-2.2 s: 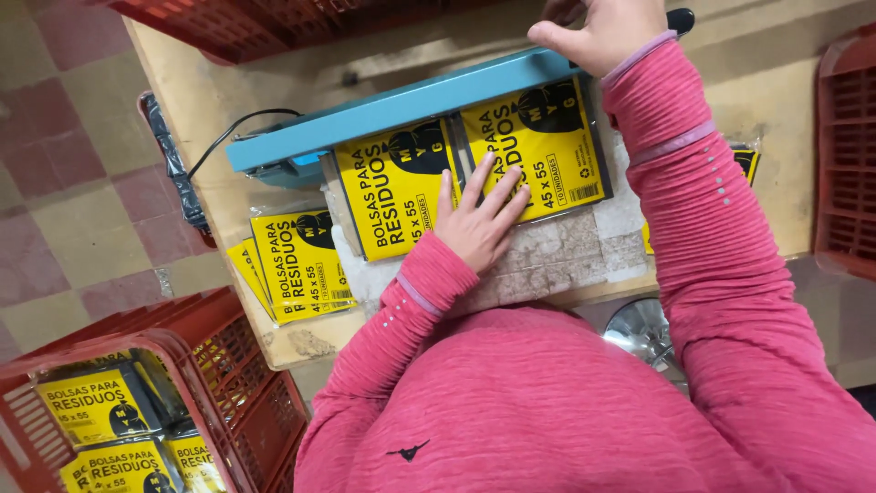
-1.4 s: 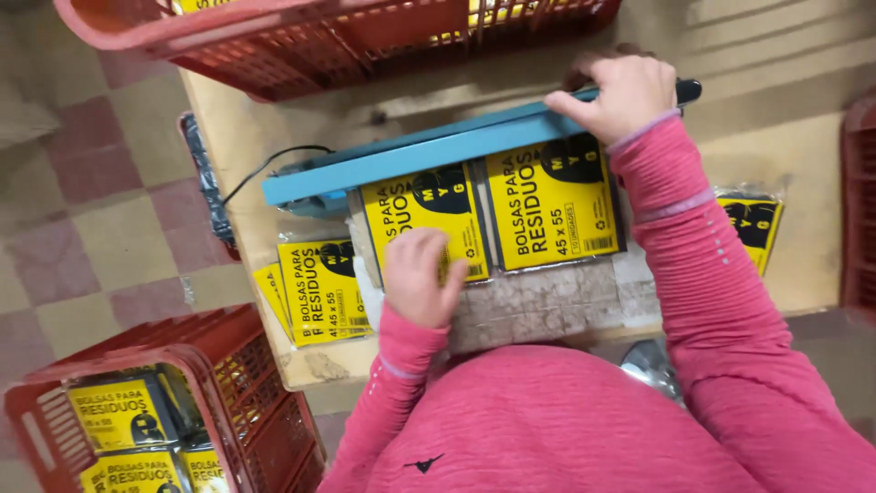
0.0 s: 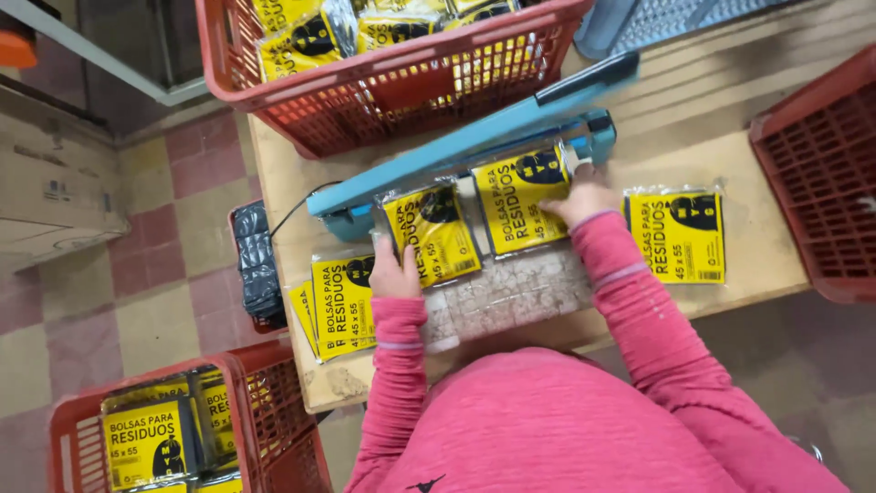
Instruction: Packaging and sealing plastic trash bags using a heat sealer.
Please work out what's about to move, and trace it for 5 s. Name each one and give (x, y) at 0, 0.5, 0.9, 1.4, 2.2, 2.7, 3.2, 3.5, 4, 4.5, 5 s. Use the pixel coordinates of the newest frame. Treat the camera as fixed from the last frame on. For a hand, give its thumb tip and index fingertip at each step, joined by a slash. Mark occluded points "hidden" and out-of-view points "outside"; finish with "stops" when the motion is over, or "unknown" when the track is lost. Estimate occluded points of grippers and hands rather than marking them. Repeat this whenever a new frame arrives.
yellow trash bag pack: (430, 236) (476, 236) (701, 218) (683, 210) (693, 210) stops
yellow trash bag pack: (524, 200) (512, 227) hidden hidden hidden hidden hidden hidden hidden hidden hidden
yellow trash bag pack: (353, 301) (353, 301) (353, 301) (356, 296) (390, 306) (471, 308) (476, 274) (433, 248) (435, 228) stops
yellow trash bag pack: hidden hidden hidden hidden (405, 284) (494, 275) (537, 270) (528, 222) (531, 208) (529, 202) (524, 202)
left hand: (412, 247)/(398, 240) (447, 236)/(439, 216) (487, 247)/(472, 221) (346, 292)/(300, 298) (364, 325)/(337, 315) (421, 306)/(418, 294) (425, 245)/(430, 245) (385, 212)/(390, 210) (417, 218)/(392, 204) (471, 227)/(445, 190) (480, 218)/(453, 178)
right hand: (542, 201)/(579, 171) (537, 238)/(543, 233) (715, 248)/(740, 225) (693, 215)/(704, 203) (435, 265)/(417, 238) (529, 280)/(521, 272) (558, 230)/(554, 229) (568, 163)/(566, 163) (564, 143)/(562, 146) (564, 131)/(561, 133) (537, 161)/(545, 136)

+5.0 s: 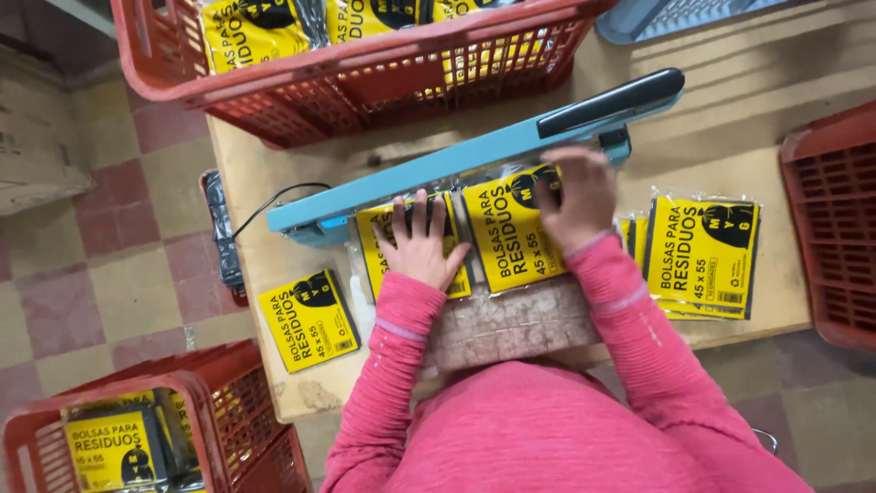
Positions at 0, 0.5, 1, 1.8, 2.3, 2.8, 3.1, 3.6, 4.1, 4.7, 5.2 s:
blue heat sealer with lever arm: (468, 156) (468, 156) (461, 154) (435, 169) (429, 167) (436, 168) (440, 169) (461, 163) stops
yellow trash bag pack: (413, 251) (412, 249) (406, 247) (405, 242) (402, 238) (409, 246) (410, 245) (415, 253) (394, 289) (460, 329) (467, 332)
yellow trash bag pack: (517, 229) (524, 223) (520, 218) (520, 218) (520, 218) (520, 218) (520, 218) (513, 223) (498, 257) (460, 322) (460, 322)
left hand: (467, 246)/(437, 200) (466, 244)/(438, 198) (489, 264)/(465, 221) (493, 279)/(474, 238) (469, 308)/(457, 272) (407, 267)/(355, 247) (407, 264)/(348, 242) (394, 273)/(384, 264) (374, 310)/(359, 304) (397, 302)/(398, 288) (408, 319)/(402, 317)
right hand: (536, 190)/(548, 161) (484, 250)/(487, 198) (547, 132)/(557, 117) (525, 126)/(552, 115) (516, 126)/(540, 116) (523, 123)/(550, 108) (597, 98)/(594, 113) (531, 226)/(567, 196) (527, 257)/(548, 233) (491, 275)/(482, 274) (502, 272)/(505, 270)

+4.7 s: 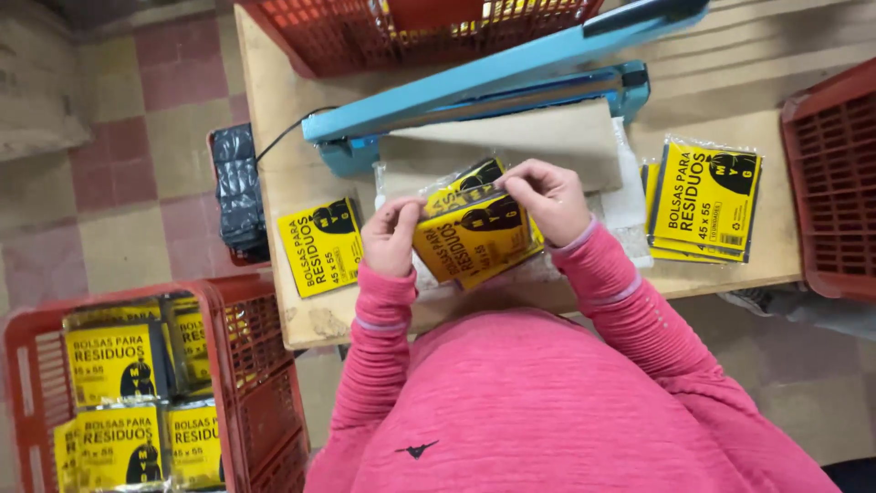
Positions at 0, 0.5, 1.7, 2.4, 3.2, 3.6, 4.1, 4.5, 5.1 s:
blue heat sealer with lever arm: (493, 75) (493, 75) (493, 75) (493, 75) (471, 100) (470, 107) (475, 97) (481, 86) (481, 86)
yellow trash bag pack: (475, 240) (483, 237) (484, 157) (482, 163) (488, 159) (486, 160) (487, 158) (484, 161) (474, 219)
left hand: (414, 213)/(416, 199) (428, 218)/(422, 217) (499, 176)/(477, 134) (504, 186)/(477, 131) (498, 177)/(471, 134) (487, 187)/(469, 141) (452, 143)/(423, 136) (449, 156)/(431, 153) (416, 206)/(413, 196)
right hand: (510, 181)/(501, 182) (520, 182)/(523, 179) (522, 91)/(540, 87) (498, 137)/(498, 101) (480, 72)/(497, 65) (478, 84)/(494, 76) (479, 70)/(492, 64) (508, 57)/(500, 53) (504, 205)/(497, 180)

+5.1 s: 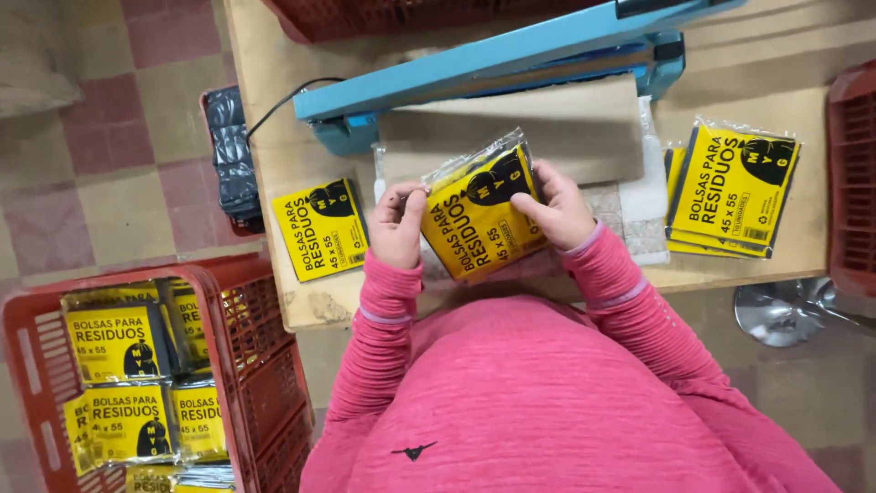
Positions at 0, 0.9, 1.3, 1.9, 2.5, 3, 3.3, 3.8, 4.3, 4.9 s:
yellow trash bag pack: (482, 212) (494, 273) (497, 249) (722, 189) stops
yellow trash bag pack: (499, 224) (499, 224) (485, 188) (684, 206) hidden hidden hidden hidden hidden hidden
yellow trash bag pack: (320, 229) (320, 229) (320, 229) (320, 229) (348, 214) (315, 238) (356, 213) (555, 160) (563, 151) (563, 151)
yellow trash bag pack: (114, 344) (114, 344) (114, 344) (114, 344) (114, 344) (114, 344) (110, 297) (133, 303) (192, 195) (464, 214)
left hand: (419, 197)/(417, 185) (428, 212)/(419, 207) (434, 184)/(428, 181) (303, 219)/(289, 217) (333, 211)/(315, 212) (221, 274)/(210, 262) (182, 303)/(143, 289) (142, 306)/(134, 303) (246, 282)/(238, 273) (400, 191)/(403, 179)
right hand: (516, 199)/(510, 171) (540, 272)/(530, 259) (538, 234)/(545, 220) (758, 193)/(750, 187) (532, 181)/(537, 161) (370, 215)/(351, 200) (416, 200)/(398, 179) (601, 159)/(600, 148) (527, 180)/(523, 146) (505, 184)/(495, 171)

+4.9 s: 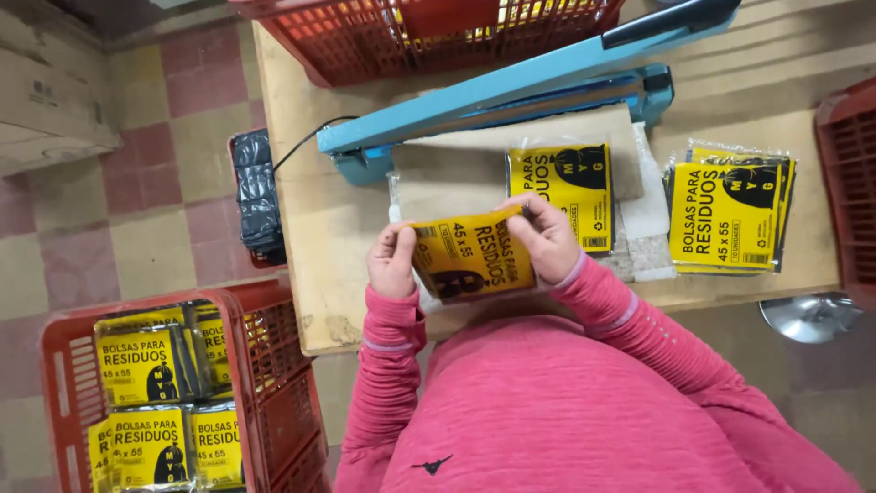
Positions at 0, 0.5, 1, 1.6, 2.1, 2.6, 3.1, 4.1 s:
yellow trash bag pack: (561, 196) (561, 196) (561, 196) (561, 196) (561, 196) (568, 195) (589, 176) (573, 144)
yellow trash bag pack: (472, 255) (476, 226) (449, 241) (448, 260) (471, 244) (470, 231) (470, 231) (460, 192)
left hand: (411, 233)/(414, 221) (442, 258)/(438, 237) (443, 256)/(417, 224) (403, 274)/(394, 265) (425, 197)/(413, 185) (511, 175)/(494, 150) (522, 164)/(526, 163) (486, 211)/(470, 176)
right hand: (511, 225)/(501, 213) (530, 175)/(526, 176) (475, 238)/(469, 193) (513, 259)/(507, 249) (521, 196)/(525, 175) (605, 155)/(616, 148) (650, 168)/(681, 140) (522, 203)/(526, 167)

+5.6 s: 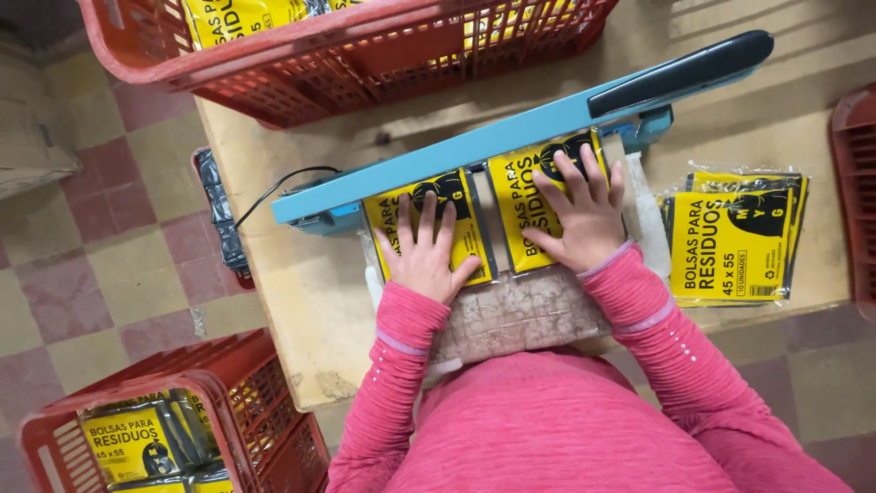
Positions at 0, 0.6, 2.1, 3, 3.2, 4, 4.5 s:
blue heat sealer with lever arm: (506, 133) (506, 133) (472, 142) (509, 135) stops
yellow trash bag pack: (552, 200) (550, 194) (550, 194) (559, 196) (547, 193) (575, 234) (699, 204)
yellow trash bag pack: (427, 233) (425, 228) (424, 228) (441, 226) (440, 243) (518, 259) (774, 217)
left hand: (480, 260)/(448, 205) (497, 262)/(467, 206) (491, 325)/(477, 287) (416, 237)/(389, 229) (412, 252)/(397, 241) (474, 257)/(467, 224) (736, 246)/(713, 183)
right hand: (526, 234)/(536, 176) (550, 200)/(566, 167) (519, 124)/(550, 94) (577, 197)/(637, 153) (567, 198)/(604, 166) (590, 256)/(596, 239) (800, 237)/(829, 201)

